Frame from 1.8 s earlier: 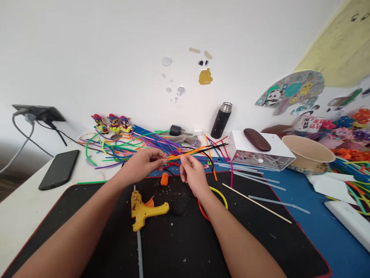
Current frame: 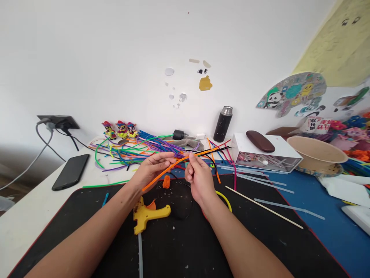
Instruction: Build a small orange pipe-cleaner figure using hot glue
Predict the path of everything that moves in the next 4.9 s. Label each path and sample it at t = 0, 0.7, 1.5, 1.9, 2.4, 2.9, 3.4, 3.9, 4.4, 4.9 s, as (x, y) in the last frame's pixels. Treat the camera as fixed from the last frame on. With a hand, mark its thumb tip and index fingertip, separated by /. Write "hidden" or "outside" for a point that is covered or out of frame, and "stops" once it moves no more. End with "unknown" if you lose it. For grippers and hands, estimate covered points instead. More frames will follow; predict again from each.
orange pipe cleaner: (181, 160) (174, 160) (163, 172) (163, 168) (161, 166) (161, 158) (160, 164) (160, 164) (160, 160) (161, 160)
left hand: (172, 163)/(174, 156) (167, 153)/(169, 157) (167, 159)/(164, 165) (168, 161)/(165, 167) (165, 157)/(162, 160) (161, 152)/(159, 154) (159, 153)/(158, 156) (158, 151)/(156, 157) (154, 148)/(156, 152) (153, 148)/(156, 152)
right hand: (190, 151)/(185, 155) (181, 156)/(184, 169) (164, 176)/(169, 188) (163, 178)/(169, 188) (161, 177)/(165, 187) (168, 165)/(172, 175) (169, 172)/(171, 182) (168, 176)/(171, 184) (170, 165)/(173, 176) (173, 169)/(173, 179)

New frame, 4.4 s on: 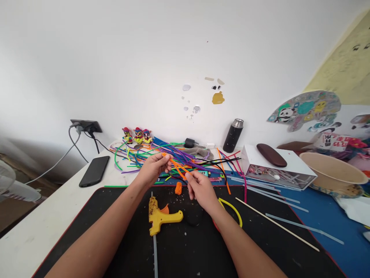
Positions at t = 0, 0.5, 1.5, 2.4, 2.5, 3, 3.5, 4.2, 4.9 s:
right hand: (185, 172)/(187, 182) (187, 175)/(186, 185) (182, 180)/(186, 177) (181, 181)/(185, 178) (182, 180)/(185, 178) (180, 182)/(184, 176) (179, 183)/(184, 177) (181, 181)/(185, 181) (184, 179)/(184, 184)

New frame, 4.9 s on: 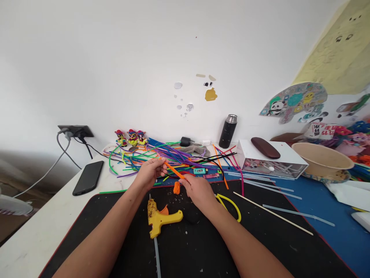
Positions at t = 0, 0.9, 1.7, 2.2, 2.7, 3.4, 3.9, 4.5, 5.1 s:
left hand: (168, 158)/(167, 162) (168, 158)/(168, 163) (175, 168)/(177, 168) (169, 160)/(170, 163) (165, 155)/(165, 161) (164, 155)/(164, 159) (163, 156)/(166, 158) (159, 154)/(162, 155) (170, 162)/(171, 163)
right hand: (181, 179)/(182, 183) (180, 178)/(181, 188) (178, 175)/(178, 190) (179, 174)/(180, 190) (180, 172)/(177, 183) (181, 173)/(179, 183) (181, 173)/(180, 186) (182, 173)/(180, 184) (182, 173)/(178, 183)

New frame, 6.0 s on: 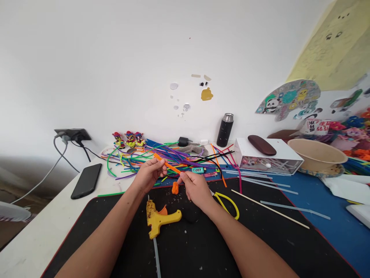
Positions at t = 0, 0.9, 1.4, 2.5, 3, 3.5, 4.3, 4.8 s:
orange pipe cleaner: (168, 165) (169, 163) (168, 156) (179, 164) (178, 166) (179, 167) (177, 166) (174, 168)
left hand: (167, 160)/(165, 164) (164, 158)/(162, 159) (163, 150)/(161, 152) (173, 162)/(173, 164) (177, 164)/(174, 169) (181, 168)/(177, 173) (178, 169)/(178, 170) (177, 168)/(175, 170)

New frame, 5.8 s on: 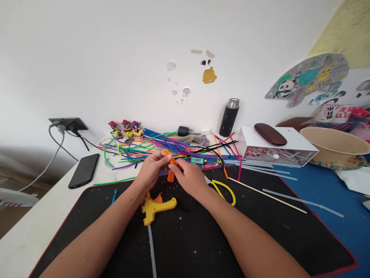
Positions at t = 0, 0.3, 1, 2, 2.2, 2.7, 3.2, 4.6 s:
right hand: (170, 165)/(173, 171) (171, 165)/(173, 172) (172, 164)/(175, 174) (172, 163)/(172, 173) (173, 162)/(174, 172) (173, 157)/(177, 170) stops

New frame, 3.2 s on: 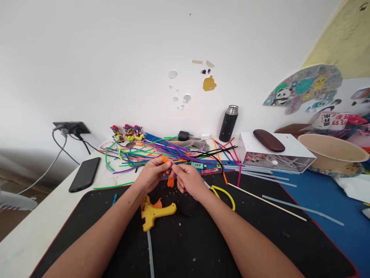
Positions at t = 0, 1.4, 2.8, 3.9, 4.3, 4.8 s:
left hand: (173, 163)/(172, 166) (168, 160)/(168, 160) (169, 162)/(168, 162) (163, 160)/(164, 159) (165, 159)/(165, 160) (168, 161)/(168, 162)

